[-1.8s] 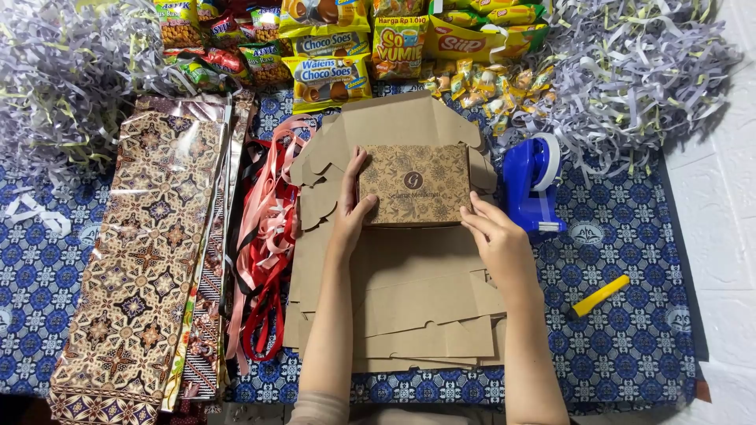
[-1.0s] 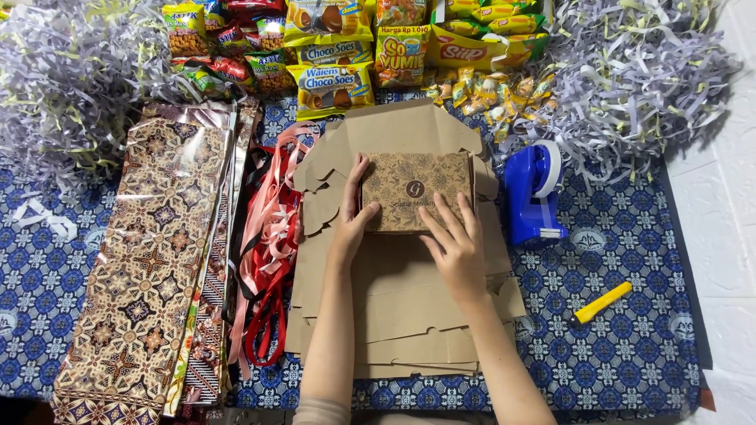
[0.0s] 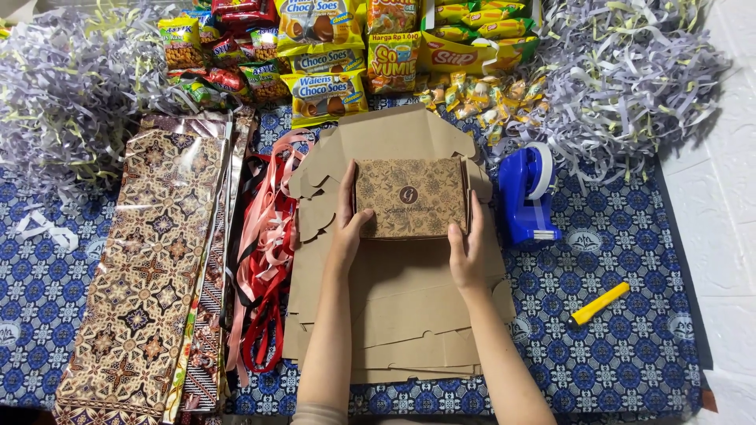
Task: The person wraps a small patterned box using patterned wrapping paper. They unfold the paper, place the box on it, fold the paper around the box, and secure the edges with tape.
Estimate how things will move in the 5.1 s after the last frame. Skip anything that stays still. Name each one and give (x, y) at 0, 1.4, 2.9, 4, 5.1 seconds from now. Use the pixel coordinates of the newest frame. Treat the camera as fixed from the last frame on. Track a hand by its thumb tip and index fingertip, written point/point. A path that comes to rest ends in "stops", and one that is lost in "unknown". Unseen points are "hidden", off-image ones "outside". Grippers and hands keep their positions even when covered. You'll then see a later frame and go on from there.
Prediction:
left hand: (372, 211)/(350, 162) (358, 203)/(370, 182) (376, 213)/(355, 168) stops
right hand: (454, 224)/(475, 191) (456, 226)/(448, 204) (459, 225)/(450, 204) (423, 189)/(423, 164) (396, 216)/(392, 187)

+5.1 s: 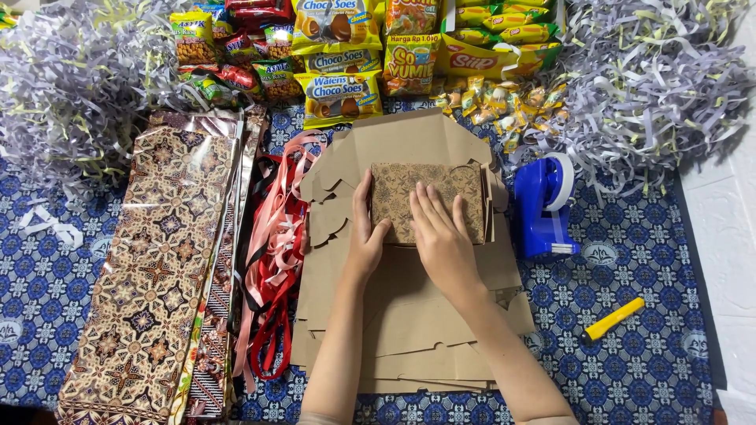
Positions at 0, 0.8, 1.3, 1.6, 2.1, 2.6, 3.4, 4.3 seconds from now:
small brown patterned box: (426, 203) (427, 202) (427, 203) (426, 204) (426, 202) (427, 202) (430, 199) (411, 176)
left hand: (386, 222)/(369, 174) (388, 221)/(370, 173) (387, 220)/(369, 172) (386, 220)/(369, 172) (386, 220)/(369, 171) (389, 217)/(369, 171) (369, 212)/(365, 174) (374, 203)/(350, 169)
right hand: (411, 222)/(408, 193) (407, 234)/(406, 204) (458, 239)/(497, 204) (434, 249)/(487, 205) (437, 246)/(459, 215) (440, 242)/(460, 215) (442, 238)/(465, 214) (426, 213)/(445, 186)

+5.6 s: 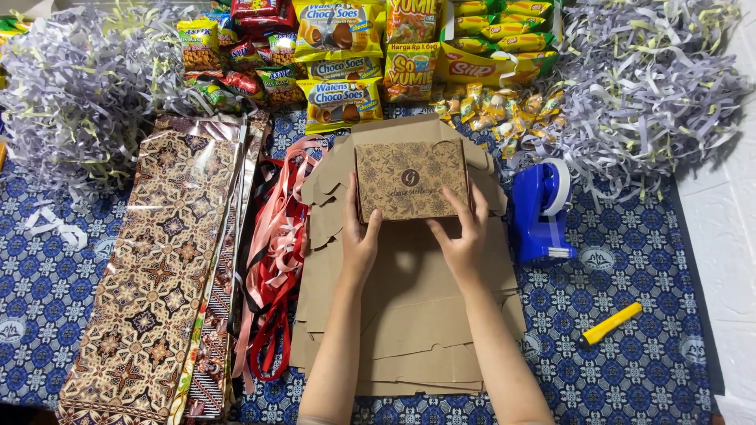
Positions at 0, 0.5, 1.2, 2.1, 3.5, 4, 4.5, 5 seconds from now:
small brown patterned box: (412, 181) (415, 176) (406, 170) (409, 157) stops
left hand: (377, 209)/(353, 175) (388, 213)/(357, 188) (383, 213)/(348, 207) (365, 227)/(368, 216) (394, 234)/(410, 231) stops
right hand: (427, 218)/(446, 192) (430, 214)/(452, 190) (452, 218)/(460, 218) (471, 224)/(454, 234) (451, 230)/(438, 244) stops

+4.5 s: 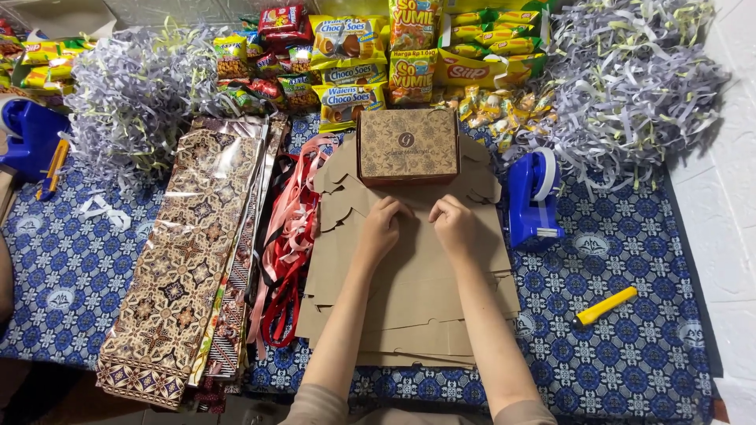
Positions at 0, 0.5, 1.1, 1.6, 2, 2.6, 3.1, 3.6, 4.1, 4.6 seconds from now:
brown batik wrapping paper sheet: (189, 254) (189, 254) (189, 254) (189, 254) (189, 254) (189, 254) (186, 253) (183, 236) (389, 246) (406, 269)
left hand: (393, 216)/(409, 216) (393, 215)/(409, 215) (395, 216)/(407, 218) (378, 210)/(396, 211) (333, 231)/(347, 227) (231, 255)/(216, 238) (219, 251)/(213, 244) (178, 265)/(171, 250) (359, 300)/(375, 298) (375, 292)/(397, 285)
right hand: (445, 211)/(434, 222) (445, 210)/(435, 222) (446, 211)/(435, 222) (449, 212)/(435, 222) (441, 219)/(427, 233) (340, 239)/(327, 252) (322, 248)/(300, 259) (336, 249)/(315, 235) (558, 238)/(521, 206) (526, 289)/(521, 273)

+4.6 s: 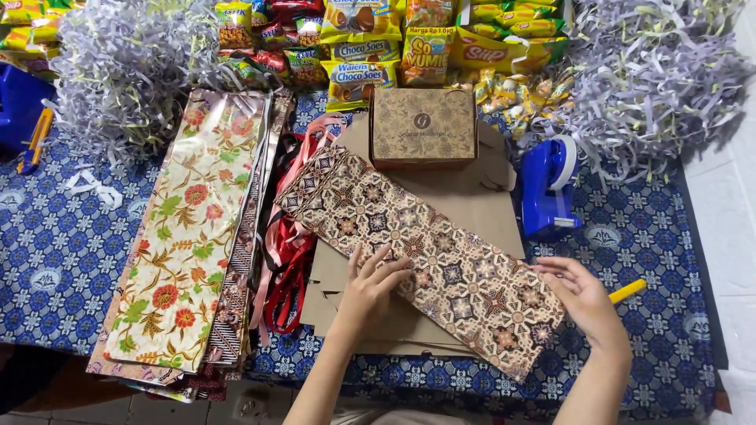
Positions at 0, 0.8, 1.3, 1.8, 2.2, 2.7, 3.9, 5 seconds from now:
small brown patterned box: (423, 128) (421, 127) (459, 147) (566, 133) (545, 146) (484, 104) (491, 110) (494, 105)
brown batik wrapping paper sheet: (419, 256) (416, 247) (416, 247) (414, 247) (404, 258) (413, 265) (411, 245) (379, 239)
left hand: (386, 280)/(409, 273) (379, 162)/(370, 143) (396, 197)/(397, 168) (477, 260)/(467, 223) (460, 281)/(463, 243) (468, 272)/(465, 262) (436, 265)/(437, 268) (415, 264)/(404, 235)
right hand: (543, 278)/(537, 262) (457, 157)/(475, 144) (509, 170)/(524, 167) (607, 177)/(635, 164) (586, 188)/(609, 172) (521, 121)/(536, 117) (447, 242)/(443, 234) (467, 157)/(487, 101)

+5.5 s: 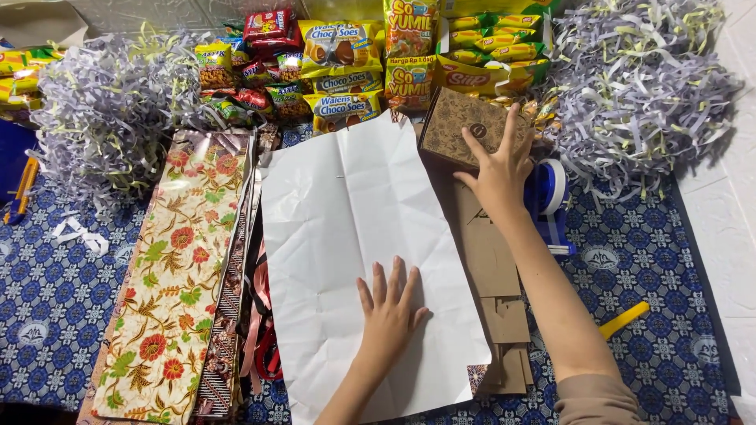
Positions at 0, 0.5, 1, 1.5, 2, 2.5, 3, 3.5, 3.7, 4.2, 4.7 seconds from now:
small brown patterned box: (477, 132) (493, 119) (478, 139) (431, 221) (427, 233) (423, 225) (413, 216) stops
brown batik wrapping paper sheet: (370, 272) (382, 269) (417, 262) (415, 263) (409, 244) stops
left hand: (427, 309)/(415, 270) (436, 308)/(425, 268) (463, 300)/(460, 262) (406, 300)/(415, 291) (390, 298)/(385, 292) (392, 272)/(367, 235) (373, 267)/(360, 231) (368, 271)/(356, 235) stops
right hand: (458, 174)/(463, 130) (491, 139)/(502, 109) (476, 180)/(489, 142) (443, 251)/(421, 230) (436, 269)/(431, 237) (435, 262)/(487, 217) (432, 256)/(471, 218) (434, 256)/(467, 219) stops

